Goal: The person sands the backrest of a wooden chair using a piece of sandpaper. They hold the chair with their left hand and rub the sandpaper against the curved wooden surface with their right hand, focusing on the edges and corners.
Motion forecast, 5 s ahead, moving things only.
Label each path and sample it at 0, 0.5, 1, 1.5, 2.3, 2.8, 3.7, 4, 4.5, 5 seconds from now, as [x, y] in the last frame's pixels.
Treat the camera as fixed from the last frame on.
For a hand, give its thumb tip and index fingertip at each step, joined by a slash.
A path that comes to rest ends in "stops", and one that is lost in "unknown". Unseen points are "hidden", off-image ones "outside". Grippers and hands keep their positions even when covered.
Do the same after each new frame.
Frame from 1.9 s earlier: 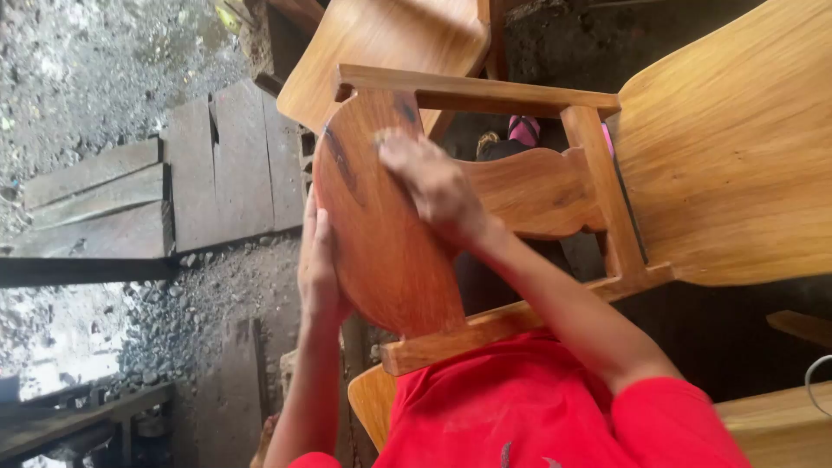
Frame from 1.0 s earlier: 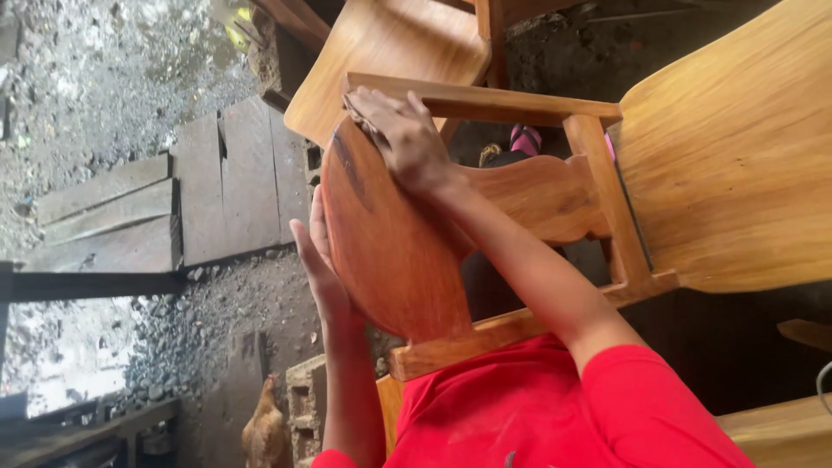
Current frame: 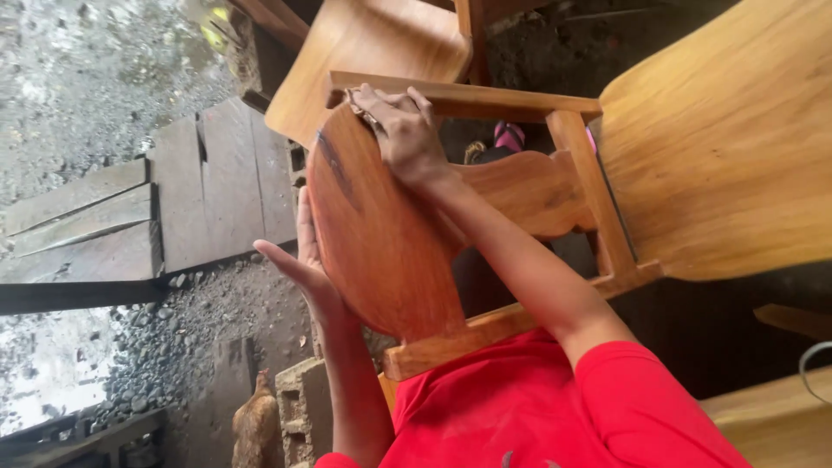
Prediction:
wooden chair with curved reddish backrest: [559, 192] [555, 190] [556, 187] [557, 184] [555, 182] [558, 180] [563, 180] [551, 188] [545, 194] [540, 194]
folded piece of sandpaper: [358, 103] [351, 100] [338, 105] [345, 126] [348, 127] [334, 153] [395, 187] [389, 108] [369, 134] [316, 257]
left hand: [257, 246]/[306, 186] [249, 242]/[302, 180] [249, 242]/[305, 179] [250, 249]/[305, 180] [246, 252]/[308, 179] [252, 246]/[309, 179] [244, 256]/[303, 181] [238, 248]/[299, 182] [268, 234]/[309, 187] [275, 235]/[306, 188]
right hand: [387, 130]/[356, 93] [363, 118]/[349, 93] [348, 127]/[332, 104] [355, 150]/[338, 126] [359, 146]/[337, 128] [354, 169]/[330, 150] [410, 217]/[394, 191] [398, 145]/[387, 112] [376, 163]/[368, 144] [341, 301]/[312, 270]

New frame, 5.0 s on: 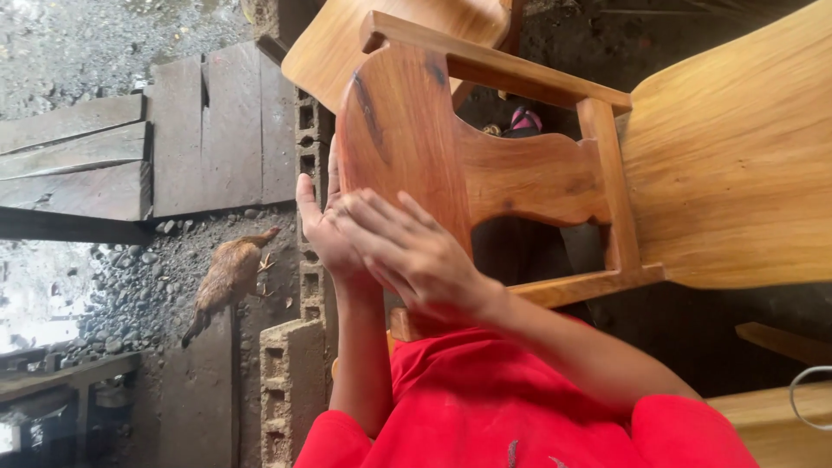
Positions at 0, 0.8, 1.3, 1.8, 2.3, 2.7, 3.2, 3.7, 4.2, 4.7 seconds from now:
folded piece of sandpaper: [342, 211] [402, 280] [437, 259] [446, 198] [444, 196] [457, 242] [467, 271] [483, 265] [472, 244] [478, 271]
left hand: [299, 183]/[336, 140] [282, 196]/[338, 149] [280, 196]/[335, 144] [413, 306]/[411, 270] [408, 310]/[408, 313] [394, 295]/[398, 306] [402, 298]/[394, 310] [403, 294]/[392, 264] [400, 294]/[391, 265] [400, 298]/[389, 271]
right hand: [361, 260]/[337, 224] [440, 312]/[405, 304] [475, 286]/[440, 280] [459, 238]/[442, 208] [454, 236]/[437, 205] [468, 274]/[452, 246] [479, 308]/[457, 282] [510, 285]/[492, 268] [475, 260]/[474, 253] [478, 294]/[478, 284]

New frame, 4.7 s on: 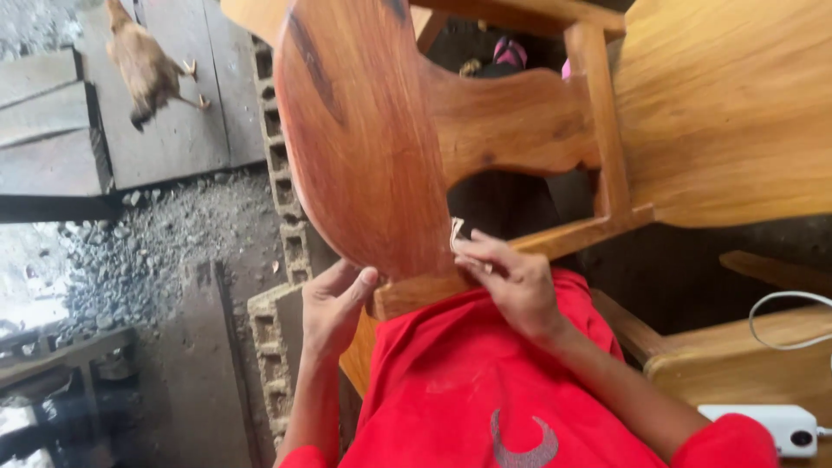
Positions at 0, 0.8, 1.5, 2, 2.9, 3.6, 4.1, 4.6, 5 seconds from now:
wooden chair with curved reddish backrest: [567, 124] [568, 125] [568, 124] [567, 124] [560, 129] [547, 145] [550, 133] stops
folded piece of sandpaper: [458, 235] [461, 242] [449, 200] [460, 241] [372, 222] [336, 274] [349, 266] [348, 270] [344, 264]
left hand: [376, 270]/[363, 241] [374, 267]/[361, 239] [370, 267]/[362, 244] [367, 275]/[357, 252] [307, 275]/[377, 229] [292, 282]/[277, 258] [365, 278]/[347, 262] [380, 271]/[365, 264] [361, 260]/[351, 258]
right hand: [459, 261]/[458, 250] [475, 262]/[472, 255] [448, 218]/[441, 204] [455, 253]/[454, 247] [394, 279]/[369, 256] [361, 298]/[339, 300] [357, 277]/[358, 251] [356, 281]/[364, 276] [342, 272]/[360, 266]

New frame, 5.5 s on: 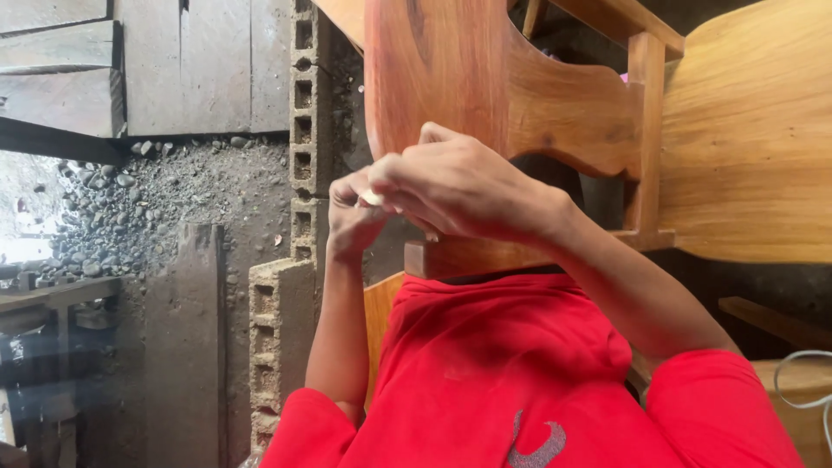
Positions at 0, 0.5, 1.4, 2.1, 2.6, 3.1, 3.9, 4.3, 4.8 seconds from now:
wooden chair with curved reddish backrest: [614, 127] [606, 117] [611, 113] [614, 106] [621, 92] [612, 88] [635, 76] [682, 87] [717, 95]
folded piece of sandpaper: [373, 198] [392, 214] [386, 168] [406, 206] [398, 184] [393, 181] [634, 125] [686, 161] [649, 225]
left hand: [403, 209]/[388, 211] [409, 228]/[399, 222] [398, 191]/[374, 188] [412, 212]/[400, 205] [401, 195]/[389, 189] [401, 191]/[390, 186] [365, 75]/[344, 23] [420, 81]/[366, 15] [439, 79]/[389, 5]
right hand: [380, 195]/[387, 203] [403, 206]/[408, 213] [401, 167]/[421, 170] [428, 196]/[449, 212] [418, 172]/[447, 185] [415, 168]/[442, 188] [663, 121]/[671, 112] [697, 176]/[721, 167] [658, 242]/[659, 228]

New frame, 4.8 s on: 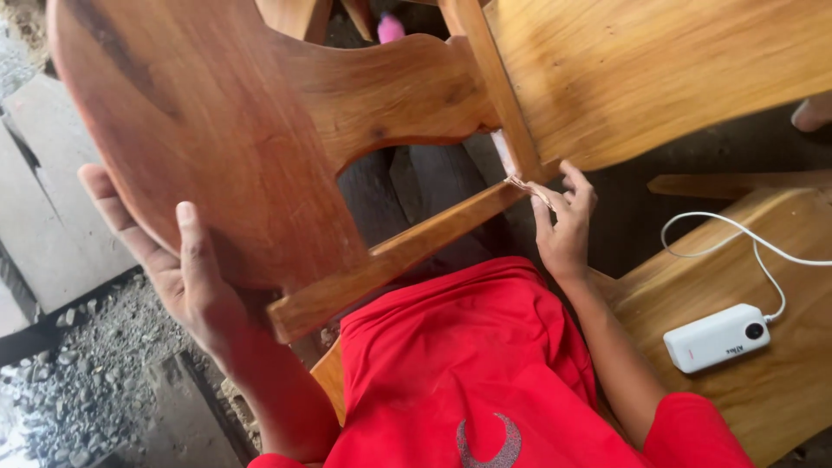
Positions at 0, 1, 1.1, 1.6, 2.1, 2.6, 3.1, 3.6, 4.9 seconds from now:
wooden chair with curved reddish backrest: [462, 91] [496, 79] [491, 65] [509, 54] [506, 61] [507, 48] [509, 58] [502, 62] [487, 61]
folded piece of sandpaper: [523, 186] [522, 177] [556, 155] [551, 157] [535, 159] [556, 157] [488, 184] [415, 217] [475, 189]
left hand: [192, 212]/[87, 179] [165, 197]/[83, 156] [150, 209]/[65, 172] [172, 189]/[110, 129] [177, 193]/[104, 149] [176, 184]/[112, 140] [189, 182]/[85, 137] [183, 177]/[76, 137] [139, 196]/[98, 142]
right hand: [537, 198]/[532, 184] [524, 202]/[516, 180] [559, 174]/[558, 156] [556, 181]/[548, 161] [542, 188]/[538, 164] [561, 177]/[559, 155] [507, 228]/[503, 194] [447, 217]/[432, 218] [512, 232]/[498, 169]

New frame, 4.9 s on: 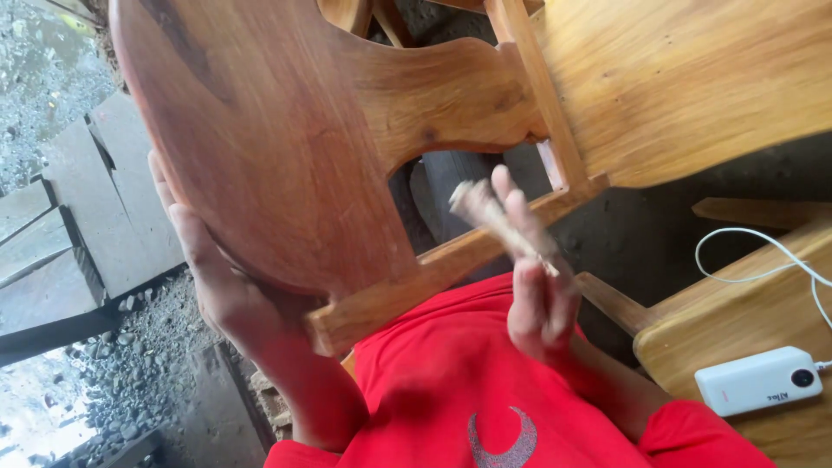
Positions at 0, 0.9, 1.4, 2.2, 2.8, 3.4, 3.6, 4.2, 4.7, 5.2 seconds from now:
wooden chair with curved reddish backrest: [507, 96] [492, 105] [493, 102] [465, 99] [487, 92] [492, 93] [482, 95] [480, 88] [470, 91] [470, 97]
folded piece of sandpaper: [491, 218] [275, 100] [183, 185] [485, 70] [363, 56] [383, 132] [508, 101] [525, 104] [490, 57] [458, 48]
left hand: [179, 222]/[152, 168] [170, 236]/[149, 174] [121, 288]/[193, 150] [264, 221]/[158, 182] [254, 222]/[161, 184] [253, 225]/[158, 181] [253, 223]/[159, 180] [251, 217]/[162, 180] [252, 222]/[163, 188] [249, 226]/[160, 184]
right hand: [527, 264]/[515, 200] [312, 156]/[277, 107] [270, 264]/[213, 212] [486, 102]/[481, 74] [379, 102]/[363, 61] [401, 185]/[380, 144] [511, 131]/[507, 98] [519, 123]/[520, 100] [494, 68]/[480, 52] [455, 65]/[447, 48]

